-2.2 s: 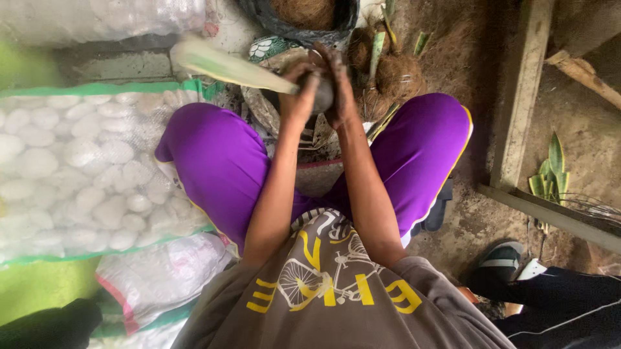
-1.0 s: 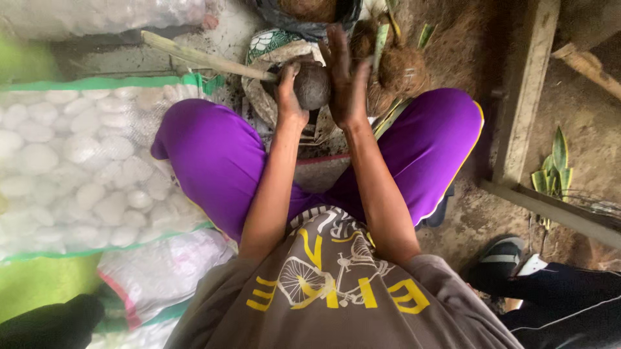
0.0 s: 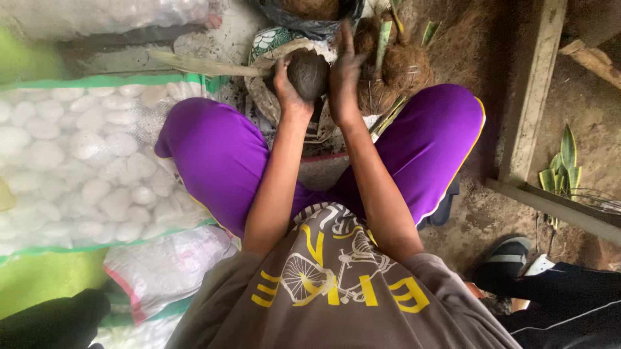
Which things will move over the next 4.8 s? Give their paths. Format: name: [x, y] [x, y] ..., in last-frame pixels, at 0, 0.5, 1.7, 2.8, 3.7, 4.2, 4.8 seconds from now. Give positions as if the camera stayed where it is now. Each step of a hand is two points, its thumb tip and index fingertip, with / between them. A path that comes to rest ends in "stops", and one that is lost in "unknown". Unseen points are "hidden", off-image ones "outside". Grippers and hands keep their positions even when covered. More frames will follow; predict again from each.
soil ball with a snake plant leaf: [307, 76] [318, 87] [318, 87] [325, 88] [322, 83] [316, 79] [321, 87]
left hand: [274, 45]/[300, 34] [321, 46]/[326, 45] [329, 47]/[331, 36] [344, 52]/[331, 25] [339, 52]/[339, 47] [307, 38]/[305, 33] [323, 46]/[320, 38]
right hand: [349, 59]/[338, 21] [352, 49]/[328, 35] [339, 49]/[315, 49] [351, 48]/[328, 42] [350, 46]/[332, 33] [326, 58]/[328, 46] [336, 50]/[319, 38]

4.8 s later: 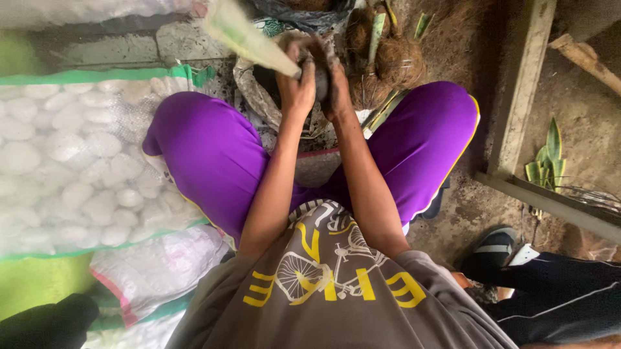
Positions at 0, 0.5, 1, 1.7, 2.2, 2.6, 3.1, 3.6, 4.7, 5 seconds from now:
left hand: [315, 38]/[311, 29] [292, 34]/[306, 32] [285, 35]/[303, 34] [287, 40]/[305, 42] [296, 41]/[314, 46] [290, 29]/[307, 24] [275, 35]/[301, 32] [287, 29]/[305, 31] [301, 36]/[305, 39] [328, 46]/[328, 48]
right hand: [328, 42]/[310, 30] [325, 55]/[316, 20] [367, 56]/[339, 15] [365, 54]/[331, 14] [354, 58]/[326, 19] [330, 63]/[314, 25] [358, 66]/[344, 20] [354, 64]/[331, 24] [357, 57]/[324, 26] [334, 50]/[315, 40]

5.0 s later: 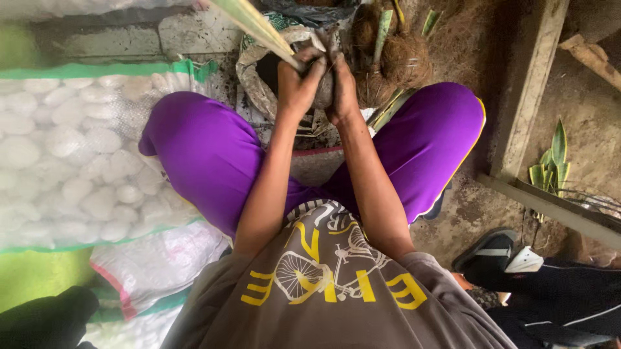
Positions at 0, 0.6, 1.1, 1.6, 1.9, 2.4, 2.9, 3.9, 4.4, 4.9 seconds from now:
soil ball with a snake plant leaf: [317, 82] [311, 74] [318, 79] [323, 77] [325, 79] [317, 74] [281, 60] [280, 66] [301, 87] [313, 89]
left hand: [333, 44]/[333, 46] [307, 26]/[316, 21] [324, 33]/[326, 29] [335, 30]/[330, 4] [335, 33]/[342, 8] [316, 18]/[325, 13] [261, 5]/[242, 29] [259, 19]/[256, 17] [317, 46]/[308, 45] [344, 73]/[321, 48]
right hand: [339, 48]/[319, 36] [328, 53]/[326, 29] [344, 39]/[319, 34] [348, 32]/[322, 29] [347, 32]/[331, 28] [337, 41]/[344, 10] [318, 38]/[319, 31] [297, 73]/[303, 65] [314, 46]/[312, 47] [346, 24]/[342, 52]

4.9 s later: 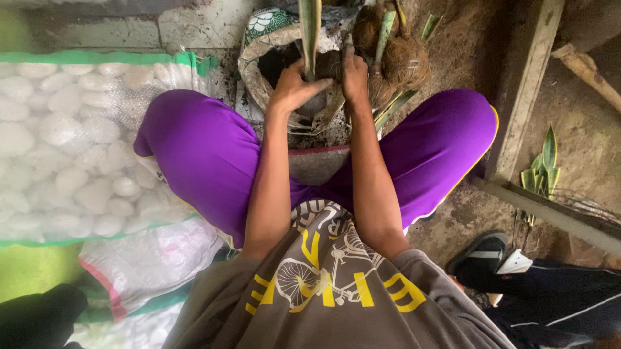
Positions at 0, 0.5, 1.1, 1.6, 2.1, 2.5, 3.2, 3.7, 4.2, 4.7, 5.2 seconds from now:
soil ball with a snake plant leaf: [313, 87] [313, 85] [314, 85] [312, 83] [310, 83] [318, 88] [308, 82] [306, 86] [301, 85] [300, 84] [296, 82]
left hand: [346, 72]/[323, 47] [332, 44]/[328, 44] [330, 32]/[318, 38] [325, 40]/[320, 35] [333, 47]/[321, 37] [346, 52]/[324, 36] [324, 45]/[306, 32] [320, 49]/[311, 35] [306, 50]/[294, 51] [298, 45]/[280, 44] [288, 43]/[279, 51]
right hand: [348, 24]/[342, 52] [323, 43]/[341, 23] [328, 38]/[343, 23] [329, 38]/[343, 25] [330, 36]/[342, 22] [345, 33]/[350, 32] [318, 41]/[350, 21] [315, 43]/[334, 23] [306, 49]/[342, 19] [305, 53]/[328, 37] [314, 54]/[333, 48]

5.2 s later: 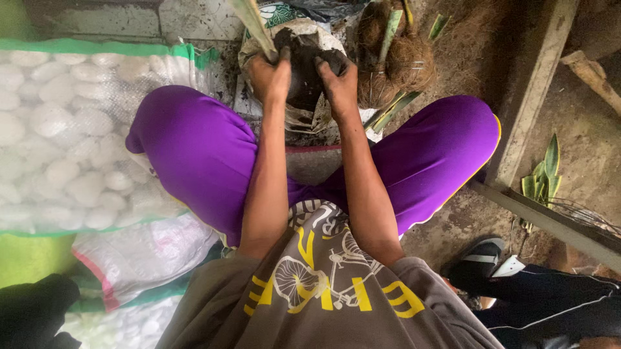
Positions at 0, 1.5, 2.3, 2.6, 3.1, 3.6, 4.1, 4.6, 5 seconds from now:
soil ball with a snake plant leaf: [298, 79] [301, 82] [309, 72] [314, 71] [324, 64] [315, 63] [311, 65] stops
left hand: [291, 38]/[282, 45] [322, 42]/[296, 25] [301, 17]/[293, 7] [320, 23]/[315, 12] [343, 54]/[335, 34] [309, 31]/[291, 10] [308, 36]/[302, 14] [318, 37]/[318, 30] [319, 33]/[319, 30]
right hand: [317, 50]/[336, 44] [332, 47]/[330, 41] [340, 45]/[348, 31] [336, 50]/[344, 49] [356, 41]/[367, 23] [319, 68]/[332, 26] [326, 62]/[320, 27] [330, 57]/[322, 28] [331, 46]/[321, 27]

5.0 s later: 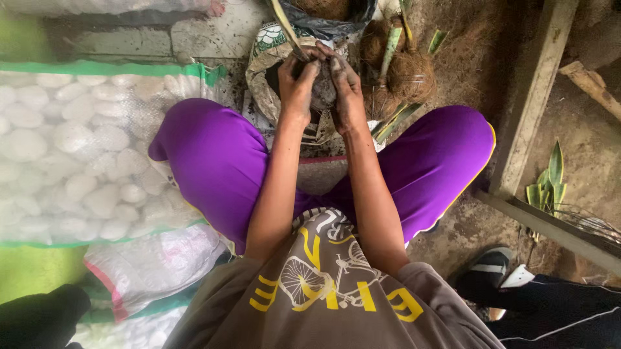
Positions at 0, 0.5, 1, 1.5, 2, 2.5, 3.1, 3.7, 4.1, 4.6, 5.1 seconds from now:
left hand: [322, 50]/[323, 47] [305, 43]/[301, 26] [321, 56]/[302, 25] [319, 59]/[306, 36] [317, 53]/[307, 39] [321, 56]/[316, 38] [329, 55]/[321, 40] [328, 59]/[321, 39] [336, 61]/[329, 40] [319, 55]/[317, 40] [312, 47]/[306, 27]
right hand: [334, 62]/[325, 43] [319, 75]/[327, 40] [333, 75]/[333, 40] [329, 81]/[330, 39] [346, 73]/[338, 49] [345, 79]/[338, 37] [340, 67]/[336, 45] [346, 78]/[331, 45] [345, 79]/[334, 44] [353, 73]/[335, 36] [331, 83]/[334, 36]

